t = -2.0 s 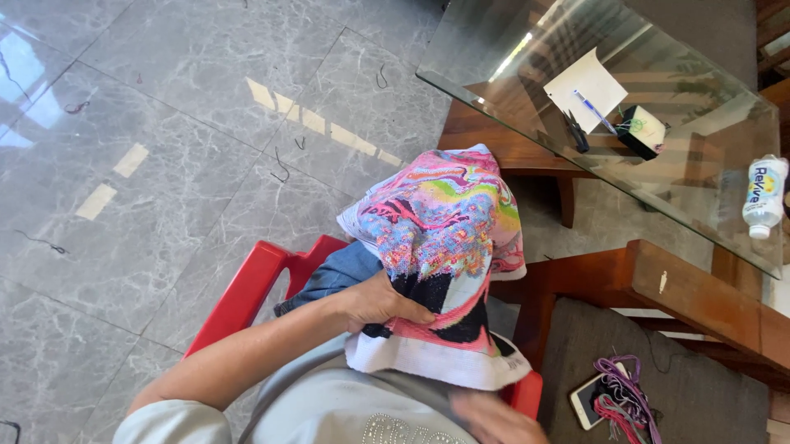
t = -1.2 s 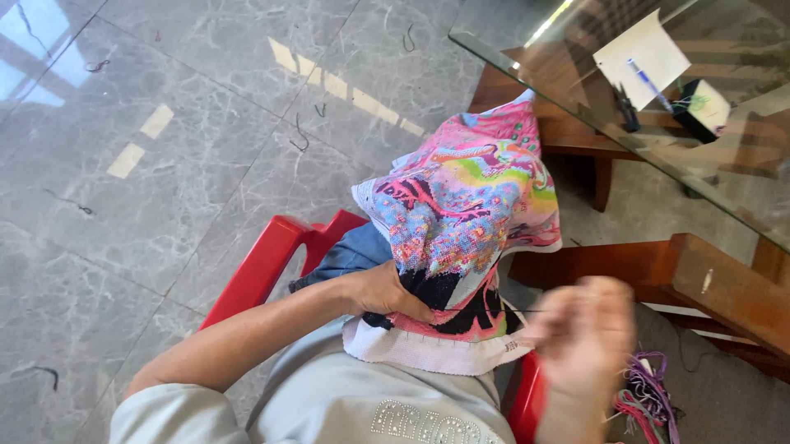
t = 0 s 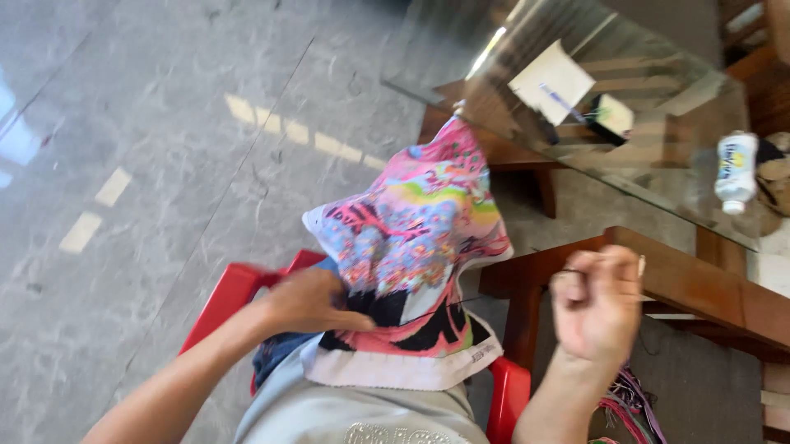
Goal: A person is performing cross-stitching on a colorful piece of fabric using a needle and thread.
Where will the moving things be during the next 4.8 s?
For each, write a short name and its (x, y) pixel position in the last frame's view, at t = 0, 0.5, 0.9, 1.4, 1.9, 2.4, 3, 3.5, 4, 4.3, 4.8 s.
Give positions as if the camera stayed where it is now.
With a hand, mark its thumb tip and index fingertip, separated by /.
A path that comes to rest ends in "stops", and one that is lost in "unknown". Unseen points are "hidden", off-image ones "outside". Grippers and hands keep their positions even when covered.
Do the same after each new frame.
colorful cross-stitch fabric: (413, 253) (421, 391) stops
needle with black thread: (570, 270) (475, 270) (461, 278) (465, 278) (471, 276) (473, 279) (511, 271) (543, 266) (525, 261) (515, 263) (532, 271)
left hand: (370, 322)/(340, 297) (450, 279)/(457, 270) (452, 286)/(451, 287) (450, 281)/(454, 281) (445, 263)/(449, 270) (456, 285)/(459, 278) (492, 266)/(477, 271) (527, 249)/(515, 250) (511, 273)/(509, 262) (499, 266)/(484, 268) (489, 252)/(476, 261)
right hand: (603, 265)/(606, 264) (492, 262)/(485, 265) (475, 273)/(468, 276) (479, 273)/(472, 274) (484, 270)/(479, 272) (490, 271)/(483, 273) (542, 264)/(534, 264) (569, 260)/(559, 261) (548, 254)/(539, 256) (541, 255)/(536, 258) (557, 258)/(544, 258)

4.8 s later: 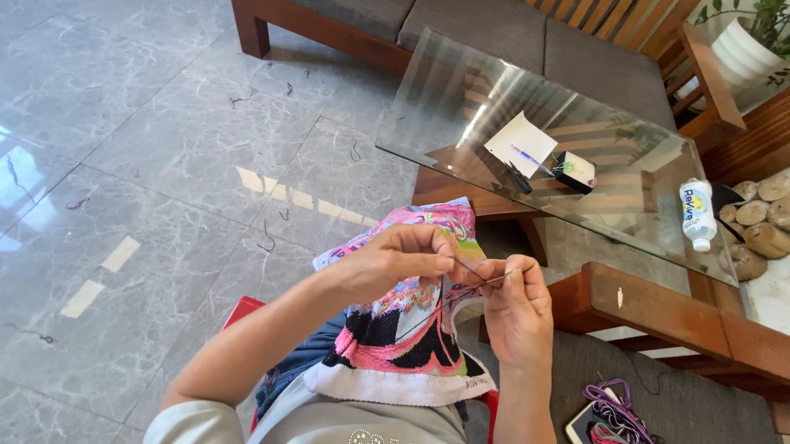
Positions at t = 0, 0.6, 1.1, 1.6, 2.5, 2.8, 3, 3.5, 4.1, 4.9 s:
needle with black thread: (491, 280) (520, 312) (449, 328) (381, 330) (471, 353) (442, 324) (415, 344) (366, 341) (437, 298) (488, 274)
left hand: (452, 261)/(443, 268) (481, 311)/(477, 289) (403, 304)/(405, 313) (366, 343)/(372, 335) (392, 355)/(404, 311) (385, 324)/(399, 313) (381, 358)/(397, 346) (356, 387)/(356, 378) (357, 301)/(362, 275) (418, 237)/(427, 225)
right hand: (514, 273)/(505, 274) (560, 294)/(553, 296) (476, 322)/(474, 326) (392, 322)/(390, 329) (482, 349)/(479, 356) (466, 304)/(463, 309) (432, 317)/(433, 322) (379, 331)/(380, 330) (472, 282)/(469, 282) (506, 258)/(502, 259)

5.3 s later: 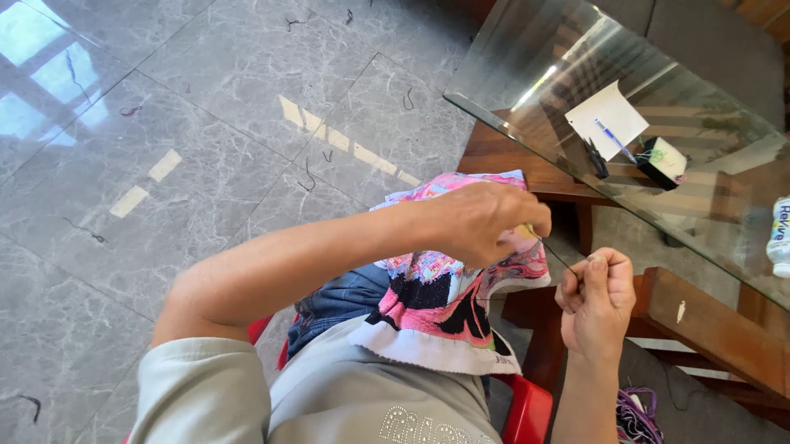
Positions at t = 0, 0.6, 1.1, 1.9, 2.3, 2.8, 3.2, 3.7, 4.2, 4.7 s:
colorful cross-stitch fabric: (444, 269) (444, 269) (444, 269) (477, 242) (475, 249) (449, 257) stops
needle with black thread: (575, 269) (520, 268) (498, 256) hidden hidden hidden (467, 229) (465, 238) (461, 243) hidden
black thread snips: (596, 158) (596, 158) (596, 158) (596, 158) (596, 158) (599, 167) (601, 175) (465, 264) (462, 264) (562, 182)
left hand: (511, 243)/(540, 237) (451, 272)/(455, 242) (454, 247)/(445, 248) (445, 223)/(425, 230) (436, 225)/(428, 241) (446, 243)/(434, 254) (457, 229)/(440, 242) (468, 227)/(450, 244) (472, 229)/(454, 246) (445, 216)/(438, 229)
right hand: (602, 258)/(595, 259) (544, 260)/(540, 265) (517, 240)/(509, 243) (467, 226)/(464, 222) (625, 238)/(628, 235) (597, 163)/(597, 163) (610, 182)/(604, 177) (464, 274)/(457, 258) (452, 275)/(442, 266) (558, 198)/(558, 188)

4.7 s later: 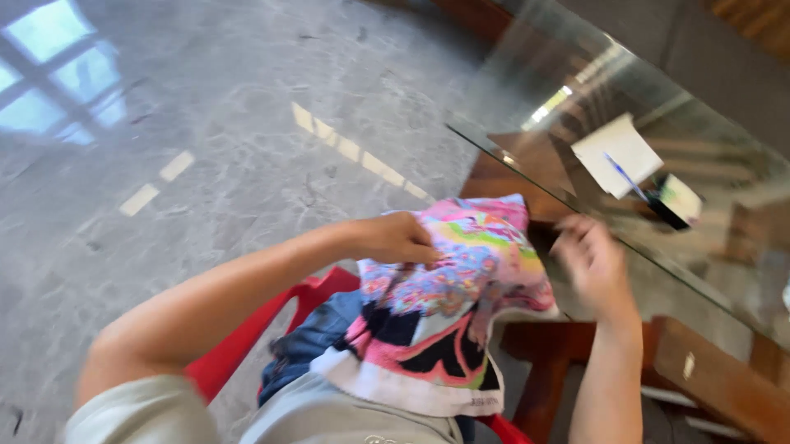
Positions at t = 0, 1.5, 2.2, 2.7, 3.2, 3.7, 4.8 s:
needle with black thread: hidden (411, 270) (490, 242) (564, 243) (640, 257) (608, 290) (693, 302)
black thread snips: (562, 234) (599, 203) stops
left hand: (436, 259)/(428, 271) (429, 201)/(413, 219) (462, 190)/(426, 191) (529, 254)/(521, 257) (491, 288)/(509, 244) (584, 303)/(595, 300) (477, 301)/(486, 296)
right hand: (559, 242)/(561, 231) (382, 299)/(369, 299) (496, 241)/(479, 236) (602, 236)/(588, 217) (637, 253)/(628, 232) (646, 269)/(635, 250) (713, 283)/(701, 264)

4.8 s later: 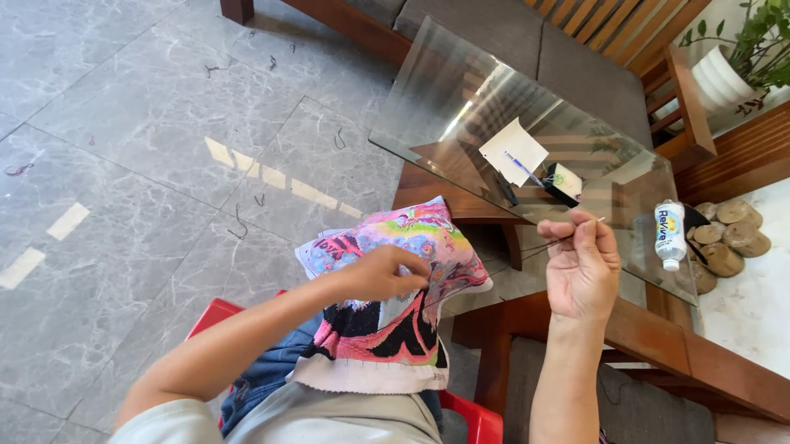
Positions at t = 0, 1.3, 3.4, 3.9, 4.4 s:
colorful cross-stitch fabric: (393, 302) (384, 281) (390, 282) stops
needle with black thread: (574, 234) (582, 296) (384, 406) stops
left hand: (422, 280)/(429, 275) (339, 334)/(324, 295) (357, 319)/(353, 319) (354, 321)/(348, 325) (355, 312)/(351, 319)
right hand: (590, 226)/(580, 214) (598, 300)/(596, 297) unknown

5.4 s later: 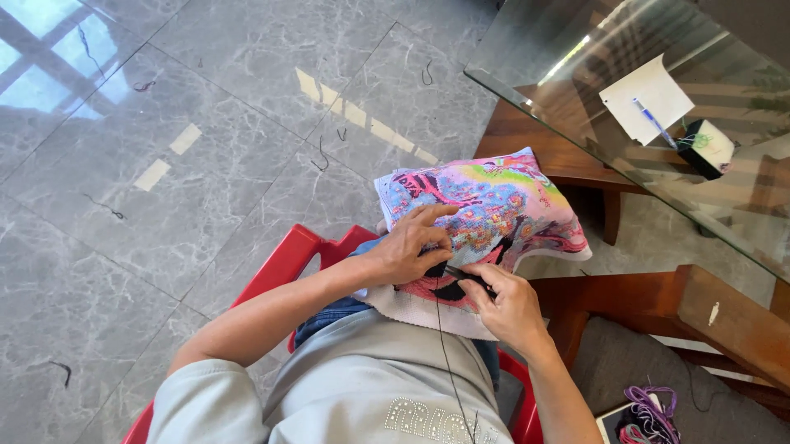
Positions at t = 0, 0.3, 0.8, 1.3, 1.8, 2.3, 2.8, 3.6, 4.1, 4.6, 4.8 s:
needle with black thread: (449, 370) (449, 370) (449, 370) (449, 370) (449, 370) (602, 424) outside (456, 330) (450, 332) (450, 330) (455, 327)
black thread snips: (467, 277) (463, 279) (494, 262) (627, 154) (613, 140) stops
left hand: (451, 254)/(445, 256) (451, 253)/(448, 254) (425, 206)/(424, 208) (354, 205)/(351, 204) (365, 215)/(369, 214) (395, 246)/(387, 245) (449, 304)/(460, 292) (441, 320)/(454, 304) stops
right hand: (463, 283)/(459, 270) (458, 284)/(455, 273) (487, 268)/(486, 257) (622, 155)/(639, 150) (647, 147)/(634, 138) unknown

